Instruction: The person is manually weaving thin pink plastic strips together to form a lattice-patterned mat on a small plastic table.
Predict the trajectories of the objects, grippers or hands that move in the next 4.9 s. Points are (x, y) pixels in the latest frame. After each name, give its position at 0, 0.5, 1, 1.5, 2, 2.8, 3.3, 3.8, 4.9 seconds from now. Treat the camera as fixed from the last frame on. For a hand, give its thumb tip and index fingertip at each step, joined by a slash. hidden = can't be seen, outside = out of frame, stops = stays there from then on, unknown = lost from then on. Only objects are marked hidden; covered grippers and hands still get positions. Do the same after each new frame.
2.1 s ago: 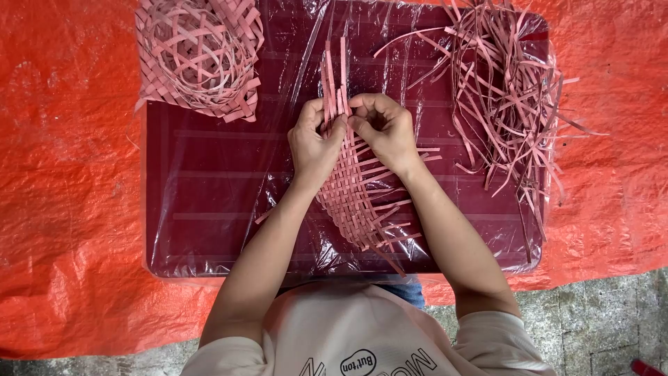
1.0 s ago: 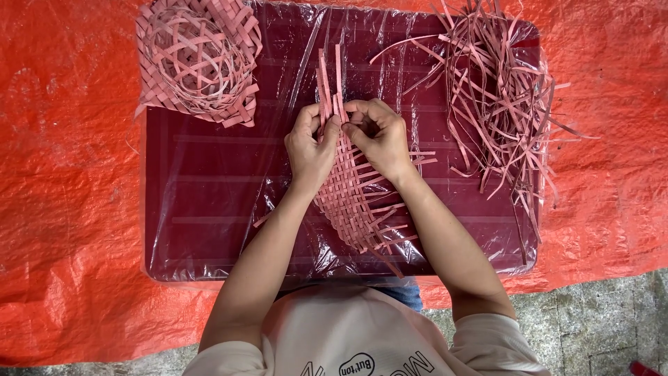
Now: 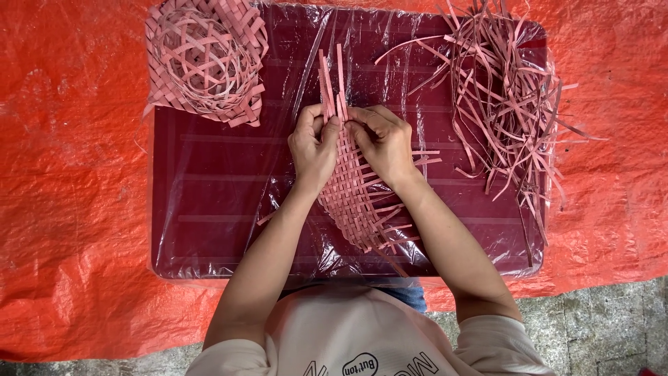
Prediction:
partly woven pink lattice mat: (348, 186) (348, 187) (346, 185) (346, 186) (347, 187) (350, 187) (353, 125) (342, 102) (340, 127)
left hand: (335, 118)/(333, 112) (323, 115)/(334, 118) (315, 113)/(317, 101) (325, 130)/(328, 113) (322, 150)/(322, 113) (321, 143)/(327, 125) (332, 91)/(341, 81) (349, 179)/(356, 171) (367, 200)/(365, 196)
right hand: (351, 123)/(348, 112) (350, 121)/(349, 110) (350, 124)/(351, 113) (349, 125)/(350, 114) (350, 125)/(347, 117) (359, 124)/(355, 119) (414, 91)/(445, 91) (392, 179)/(385, 177) (372, 177)/(363, 159)

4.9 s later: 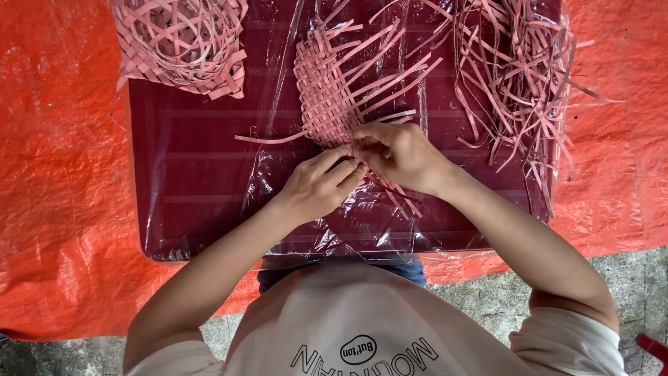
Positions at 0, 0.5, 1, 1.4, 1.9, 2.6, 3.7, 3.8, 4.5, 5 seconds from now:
left hand: (361, 179)/(359, 175) (346, 171)/(349, 171) (347, 171)/(352, 171) (348, 170)/(348, 173) (350, 170)/(349, 171) (353, 169)/(347, 172) (346, 170)/(346, 169) stops
right hand: (365, 154)/(355, 135) (349, 161)/(347, 144) (361, 152)/(356, 152) (365, 171)/(363, 168) (364, 175)/(357, 176) (368, 176)/(360, 177) (369, 174)/(364, 174) (370, 175)/(372, 175) (374, 173)/(377, 177) (371, 169)/(380, 177)

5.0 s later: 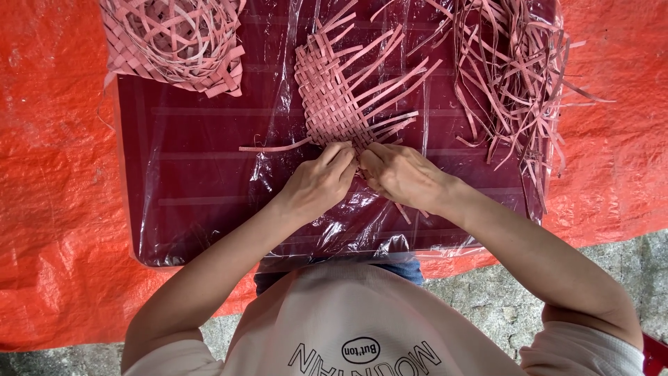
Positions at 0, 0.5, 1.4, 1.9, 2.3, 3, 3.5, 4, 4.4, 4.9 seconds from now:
left hand: (347, 169)/(350, 169) (363, 171)/(352, 173) (348, 167)/(348, 165) stops
right hand: (373, 168)/(381, 176) (377, 169)/(381, 174) (379, 168)/(387, 177) (371, 172)/(379, 177) (369, 171)/(376, 175) (371, 169)/(375, 179) (367, 170)/(374, 173) (367, 169)/(369, 171) (372, 170)/(362, 170) (366, 175)/(363, 172)

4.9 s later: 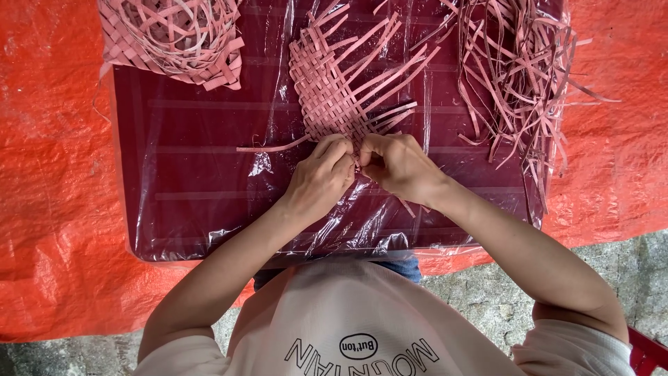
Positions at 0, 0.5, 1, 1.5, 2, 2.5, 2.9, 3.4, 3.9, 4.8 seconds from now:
left hand: (350, 164)/(346, 170) (350, 163)/(345, 172) (351, 162)/(346, 171) (346, 159)/(351, 156) (345, 156)/(350, 155) (349, 153)/(356, 154) (345, 154)/(353, 156) (345, 148)/(349, 159) (352, 153)/(350, 148) (345, 149)/(345, 154)
right hand: (367, 172)/(364, 169) (370, 169)/(378, 170) (374, 167)/(379, 175) (373, 170)/(376, 171) (377, 175)/(381, 177) (377, 176)/(379, 177) (374, 176)/(377, 175) (374, 176)/(377, 175) (372, 170)/(374, 170) (374, 173)/(376, 176)

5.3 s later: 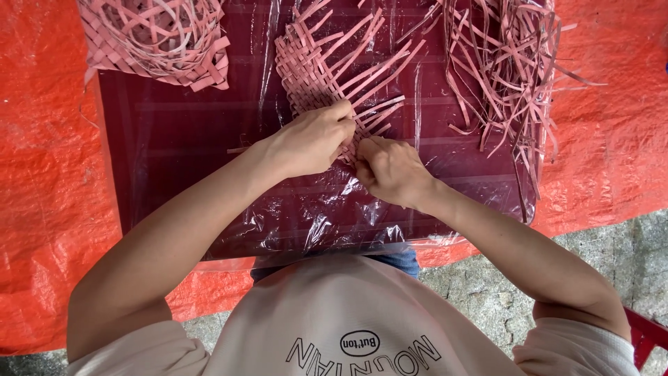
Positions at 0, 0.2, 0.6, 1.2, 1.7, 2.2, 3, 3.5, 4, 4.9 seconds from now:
left hand: (335, 150)/(338, 151) (332, 148)/(338, 150) (331, 147)/(338, 148) (336, 159)/(339, 158) (339, 156)/(335, 160) (338, 155)/(335, 158) (338, 165)/(348, 159) (341, 167)/(350, 156) (335, 179)/(352, 165) (340, 179)/(350, 167)
right hand: (366, 170)/(370, 169) (368, 172)/(371, 169) (369, 175)/(375, 176) (364, 176)/(371, 175) (351, 158)/(363, 164) (363, 168)/(362, 160) (402, 167)/(390, 163) (396, 184)/(381, 181) (383, 163)/(383, 167) (413, 213)/(398, 178)

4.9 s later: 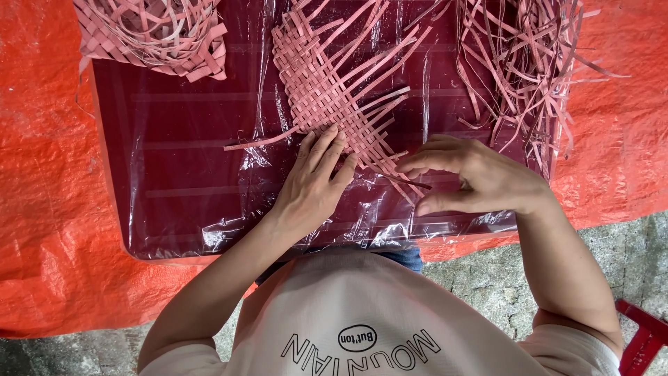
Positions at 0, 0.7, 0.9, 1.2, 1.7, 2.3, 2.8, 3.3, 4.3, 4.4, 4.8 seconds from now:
left hand: (341, 175)/(351, 163) (342, 173)/(352, 163) (340, 175)/(352, 165) (341, 177)/(367, 157) (355, 186)/(368, 164) (355, 185)/(371, 163) (353, 177)/(359, 155) (353, 160)/(355, 155) (358, 178)/(371, 155) stops
right hand: (415, 214)/(401, 176) (396, 150)/(399, 150) (391, 143)/(392, 143) (387, 128)/(387, 127) (396, 158)/(392, 150) (408, 184)/(400, 179) (393, 190)/(389, 179) (401, 153)/(399, 147) (389, 135)/(390, 131) (392, 138)/(392, 132) (403, 186)/(403, 170)

